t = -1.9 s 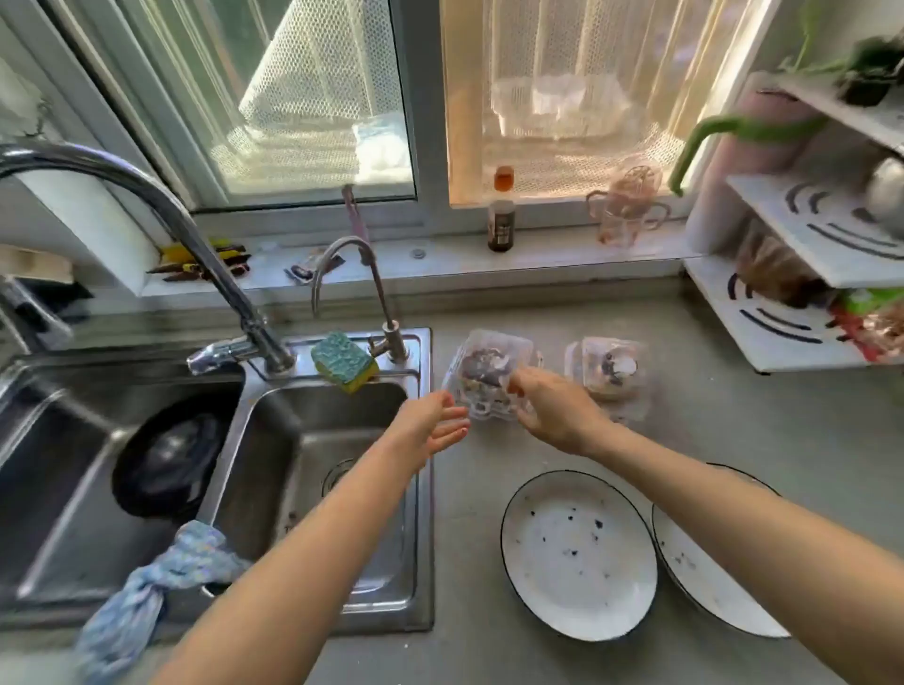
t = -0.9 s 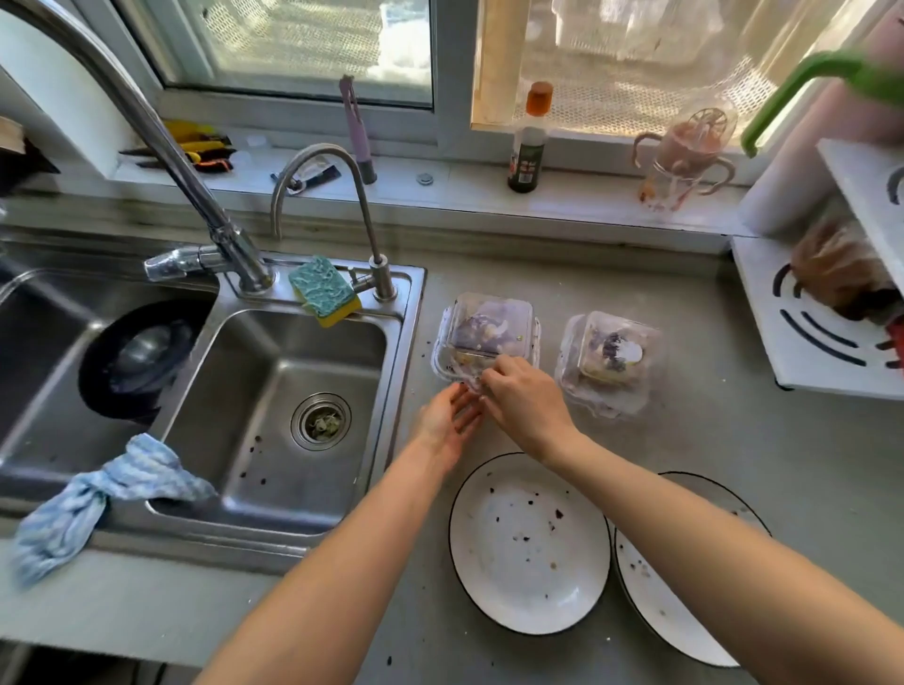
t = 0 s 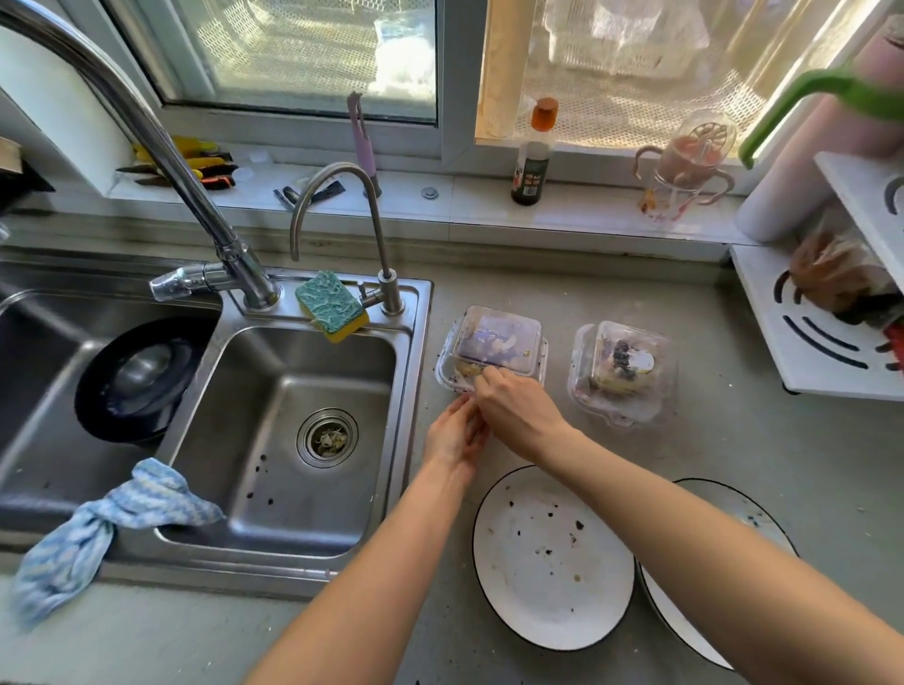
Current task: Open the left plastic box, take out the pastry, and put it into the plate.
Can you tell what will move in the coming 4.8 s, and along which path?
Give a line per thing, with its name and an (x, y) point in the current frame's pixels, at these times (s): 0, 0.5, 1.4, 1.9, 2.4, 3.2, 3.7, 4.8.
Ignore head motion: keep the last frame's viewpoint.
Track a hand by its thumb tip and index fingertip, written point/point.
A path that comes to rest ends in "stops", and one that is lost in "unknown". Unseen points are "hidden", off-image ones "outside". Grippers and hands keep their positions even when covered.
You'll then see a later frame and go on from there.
clear plastic clamshell box: (493, 352) (491, 352) (495, 383) (509, 356) (515, 347) stops
chocolate crumb pastry: (489, 352) (470, 356) (500, 357) (500, 357) (500, 357) (503, 339) (505, 333) (500, 328)
crumb-stained paper liner: hidden hidden (508, 394) (508, 394) (508, 394) (501, 381) (502, 378) (503, 374)
left hand: (484, 401)/(480, 389) (477, 410)/(473, 404) (471, 445)/(465, 439) (491, 421)/(485, 417) (462, 342)/(458, 331) (479, 389)/(470, 328) (491, 377)/(477, 326) (433, 321)/(482, 322)
right hand: (506, 408)/(495, 404) (490, 395)/(486, 391) (528, 268)/(527, 230) (535, 291)/(532, 271) (561, 337)/(538, 309) (533, 373)/(529, 344) (535, 360)/(524, 345) (520, 372)/(524, 341)

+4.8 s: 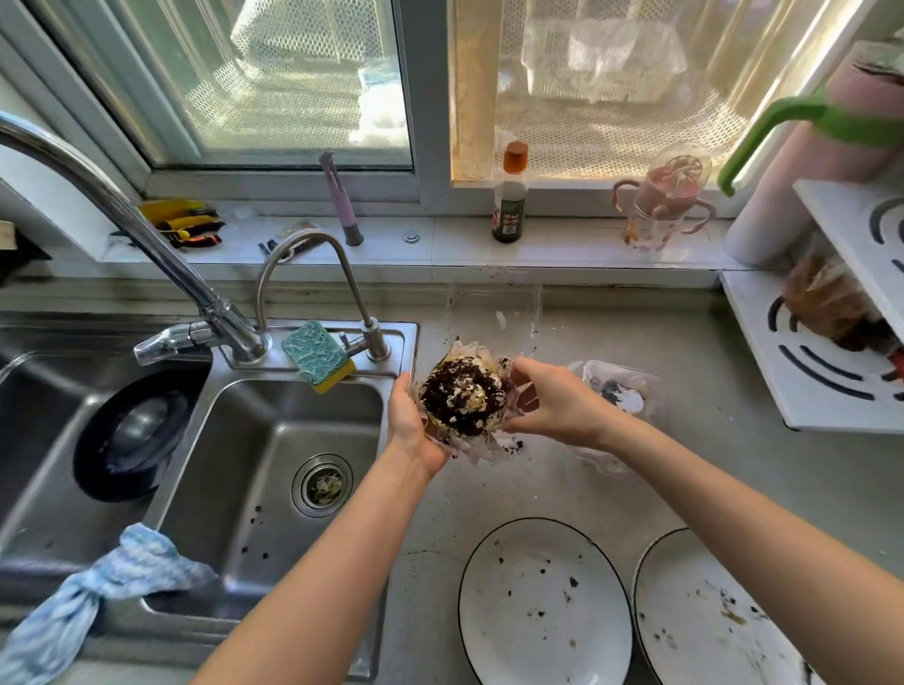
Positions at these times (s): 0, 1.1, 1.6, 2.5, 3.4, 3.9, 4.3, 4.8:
chocolate crumb pastry: (462, 394) (427, 372) (435, 372) (436, 368) (448, 369) (454, 381) (472, 409) (502, 443)
crumb-stained paper liner: (473, 435) (452, 412) (446, 414) (434, 414) (452, 426) (457, 432) (459, 447) (472, 468)
left hand: (411, 372)/(463, 369) (384, 355)/(439, 351) (388, 355)/(448, 352) (386, 336)/(456, 344) (405, 334)/(469, 353) (412, 349)/(471, 361) (434, 354)/(491, 384) (488, 374)/(508, 406)
right hand: (498, 425)/(501, 392) (519, 333)/(503, 363) (465, 389)/(481, 406) (486, 311)/(486, 315) (459, 361)/(451, 370) (478, 399)/(473, 391) (524, 351)/(473, 376) (547, 377)/(488, 395)

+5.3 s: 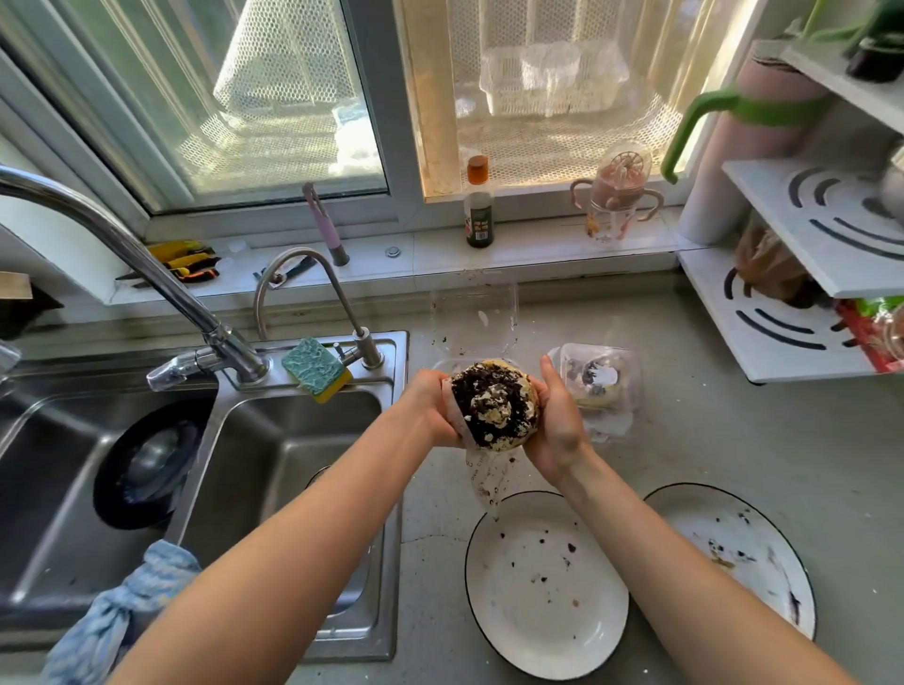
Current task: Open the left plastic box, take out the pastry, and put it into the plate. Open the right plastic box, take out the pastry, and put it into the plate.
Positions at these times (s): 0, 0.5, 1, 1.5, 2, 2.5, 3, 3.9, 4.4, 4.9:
chocolate crumb pastry: (494, 404) (532, 397) (547, 444) (542, 526) (539, 565) (540, 563) (543, 567) stops
crumb-stained paper liner: (463, 421) (475, 395) (475, 375) (470, 386) stops
left hand: (457, 386)/(489, 389) (448, 372)/(478, 367) (465, 368)/(439, 338) (461, 492)/(495, 497) (475, 524)/(521, 545) (496, 514)/(520, 526) (508, 524)/(505, 512) (527, 435)/(538, 442) (576, 420)/(592, 430) (576, 422)/(592, 435)
right hand: (542, 360)/(486, 377) (586, 376)/(528, 371) (608, 418)/(546, 414) (602, 497)/(539, 495) (599, 532)/(544, 546) (604, 535)/(575, 543) (594, 533)/(571, 534) (626, 424)/(616, 429) (601, 453)/(610, 440) (622, 467)/(621, 458)

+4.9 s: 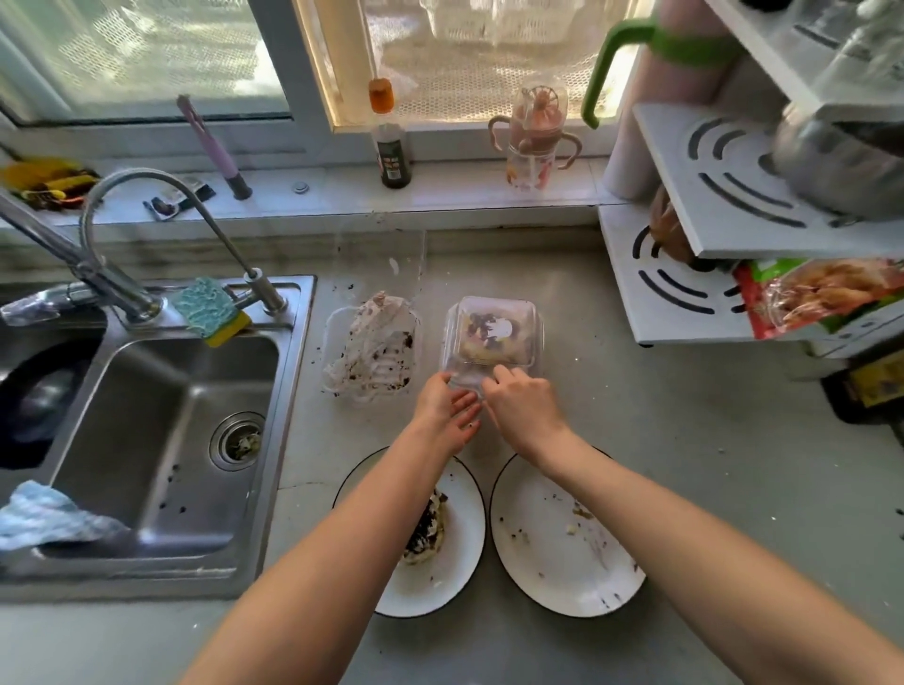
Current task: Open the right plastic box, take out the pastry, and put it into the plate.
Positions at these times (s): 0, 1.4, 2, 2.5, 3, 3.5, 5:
blueberry topped pastry: (492, 338) (485, 331) (492, 330) (492, 330) (492, 330) (493, 330) (480, 303)
printed white paper liner: hidden (494, 365) (490, 363) (490, 363) (490, 363) (490, 359) (480, 343)
left hand: (456, 376)/(477, 390) (472, 379)/(474, 376) (463, 346)/(468, 355) (449, 308)/(457, 278) (461, 331)/(473, 287) (467, 339)/(475, 296) (431, 285)/(477, 291)
right hand: (504, 422)/(502, 413) (498, 317)/(495, 316) (530, 218)/(530, 191) (548, 335)/(545, 305) (528, 349)/(533, 313) (497, 340)/(523, 306) (481, 342)/(508, 291)

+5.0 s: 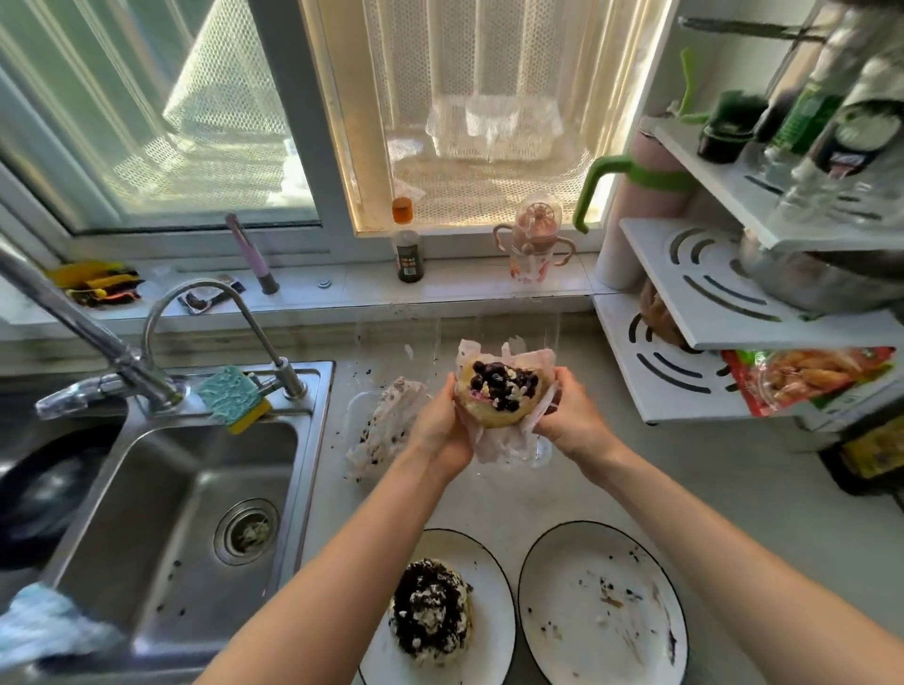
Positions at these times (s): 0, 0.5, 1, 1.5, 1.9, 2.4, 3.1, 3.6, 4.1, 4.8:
blueberry topped pastry: (501, 390) (487, 384) (482, 395) (473, 407) (459, 387) (463, 376) (464, 391) (473, 403) (475, 399) (533, 457)
printed white paper liner: (504, 428) (499, 405) (501, 372) (495, 447) (479, 424) (500, 408) (486, 438) (485, 452) (488, 455) (520, 518)
left hand: (455, 374)/(496, 378) (462, 364)/(495, 372) (452, 379)/(490, 382) (420, 374)/(489, 389) (420, 359)/(463, 367) (436, 348)/(475, 359) (403, 348)/(472, 365) (413, 345)/(477, 375) (431, 353)/(483, 383) (492, 408)/(549, 445)
right hand: (505, 427)/(526, 379) (555, 344)/(546, 338) (532, 334)/(527, 349) (511, 402)/(502, 415) (532, 390)/(514, 423) (518, 399)/(512, 404) (518, 330)/(506, 316) (456, 347)/(454, 353) (468, 387)/(463, 398) (523, 517)/(518, 511)

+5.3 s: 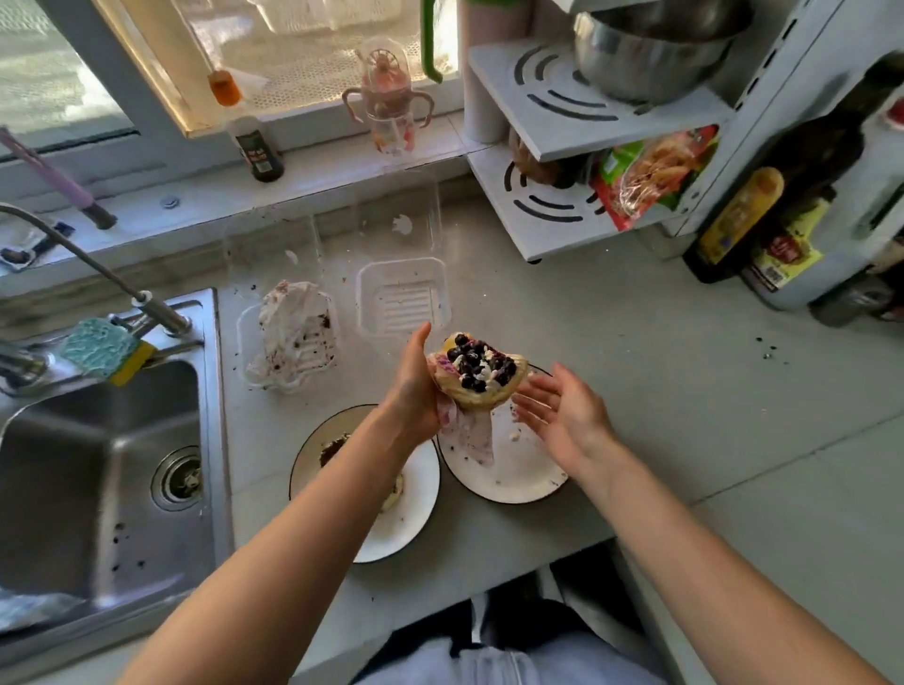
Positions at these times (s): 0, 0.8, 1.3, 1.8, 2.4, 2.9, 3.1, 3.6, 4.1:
blueberry topped pastry: (477, 371) (526, 414) (524, 417) (514, 423) (505, 431) stops
printed white paper liner: (469, 425) (516, 462) (505, 465) (486, 469) (443, 446) (383, 327) (369, 314) (396, 290) (411, 290)
left hand: (434, 326)/(483, 363) (503, 368)/(511, 388) (473, 386)/(495, 414) (466, 417)/(464, 420) (452, 358)/(460, 397) (340, 284)/(387, 281) (323, 268)/(370, 276) (349, 274)/(352, 270) (395, 286)/(394, 273)
right hand: (548, 366)/(525, 379) (565, 407)/(544, 410) (570, 408)/(547, 406) (560, 406)/(538, 410) (596, 367)/(585, 372) (458, 314)/(398, 349) (409, 300)/(365, 308) (426, 272)/(447, 269) (435, 269)/(427, 268)

